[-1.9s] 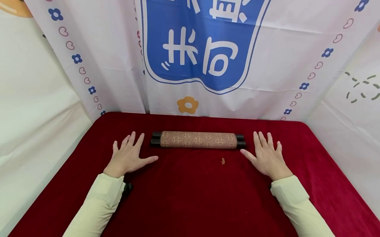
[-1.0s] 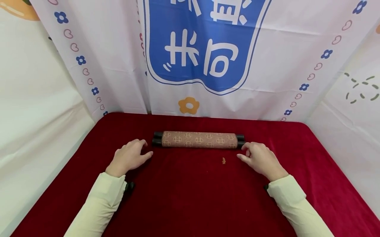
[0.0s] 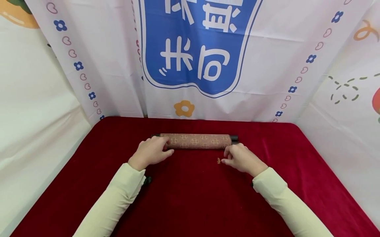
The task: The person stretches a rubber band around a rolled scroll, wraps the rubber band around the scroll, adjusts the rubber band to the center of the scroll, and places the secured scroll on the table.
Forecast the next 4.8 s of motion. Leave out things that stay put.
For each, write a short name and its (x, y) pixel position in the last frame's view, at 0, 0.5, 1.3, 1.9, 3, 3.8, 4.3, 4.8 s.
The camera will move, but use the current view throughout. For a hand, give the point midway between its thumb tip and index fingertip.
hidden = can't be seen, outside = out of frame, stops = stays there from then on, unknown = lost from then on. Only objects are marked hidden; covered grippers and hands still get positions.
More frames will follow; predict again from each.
thin tan rubber band: (218, 161) (218, 161) (218, 160) (218, 159) (216, 154) (222, 143) (219, 141) (218, 141)
left hand: (166, 148) (183, 144) (197, 141) (203, 142) (207, 142) (212, 139) (215, 141) (209, 142)
right hand: (218, 160) (215, 162) (215, 161) (216, 159) (215, 153) (218, 142) stops

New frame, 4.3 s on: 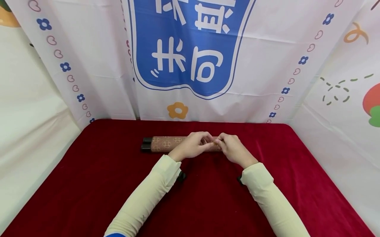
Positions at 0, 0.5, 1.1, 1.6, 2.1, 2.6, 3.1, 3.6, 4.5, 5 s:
left hand: (209, 143) (203, 145) (197, 142) (202, 145) (198, 143) (196, 142) (202, 145) (205, 148) (203, 146) (201, 145)

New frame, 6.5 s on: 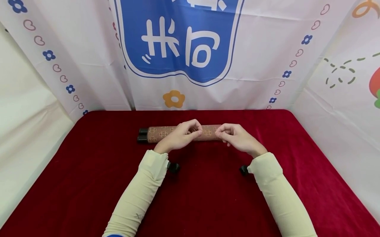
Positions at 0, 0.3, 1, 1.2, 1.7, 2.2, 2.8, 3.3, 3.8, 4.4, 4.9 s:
thin tan rubber band: (209, 135) (209, 136) (208, 134) (208, 131) (214, 140) (220, 138) (229, 135) (229, 136) (231, 136) (236, 136) (235, 136)
left hand: (196, 132) (194, 133) (190, 127) (187, 126) (203, 137) (201, 137) (201, 134) (205, 132) (210, 132) (211, 134) (208, 132)
right hand: (211, 134) (214, 138) (216, 135) (223, 133) (214, 131) (220, 128) (225, 130) (225, 130) (226, 130) (231, 130) (231, 129)

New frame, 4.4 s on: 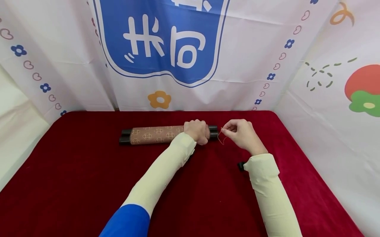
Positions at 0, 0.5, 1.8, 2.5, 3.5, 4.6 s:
brown patterned rolled scroll: (169, 134) (164, 136) (153, 149) (153, 149) (150, 143) (157, 149)
thin tan rubber band: (221, 138) (221, 138) (213, 143) (209, 142) (203, 132) (207, 143)
left hand: (198, 135) (195, 134) (187, 149) (188, 148) (183, 137) (192, 147)
right hand: (217, 131) (217, 131) (208, 137) (203, 139) (201, 142) (201, 135)

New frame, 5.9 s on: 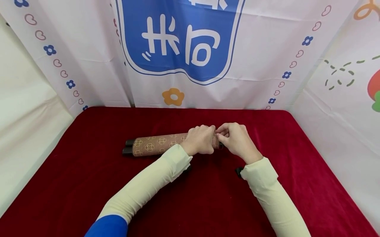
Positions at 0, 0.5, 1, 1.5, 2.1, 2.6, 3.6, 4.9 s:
brown patterned rolled scroll: (175, 143) (174, 139) (170, 138) (169, 138) (167, 136) (166, 136) (165, 136) (165, 139)
thin tan rubber band: (216, 136) (216, 136) (210, 135) (206, 135) (208, 134) (208, 135) (213, 140) (206, 142)
left hand: (206, 142) (203, 136) (201, 133) (201, 134) (198, 129) (196, 130) (202, 130) (204, 136)
right hand: (211, 134) (213, 141) (206, 148) (202, 141) (204, 143) (205, 146) (214, 149) (200, 156)

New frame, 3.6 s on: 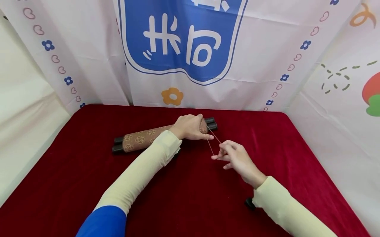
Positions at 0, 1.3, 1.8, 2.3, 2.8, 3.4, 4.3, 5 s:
brown patterned rolled scroll: (164, 136) (165, 139) (165, 140) (165, 139) (165, 140) (165, 141) (165, 144) (165, 146)
thin tan rubber band: (213, 140) (206, 142) (207, 144) (211, 148) (210, 147) (213, 148) (219, 147) (216, 142)
left hand: (201, 130) (204, 136) (204, 138) (203, 137) (202, 138) (202, 141) (204, 147) (200, 150)
right hand: (214, 149) (200, 156) (204, 158) (211, 150) (204, 154) (213, 147) (207, 133) (215, 127)

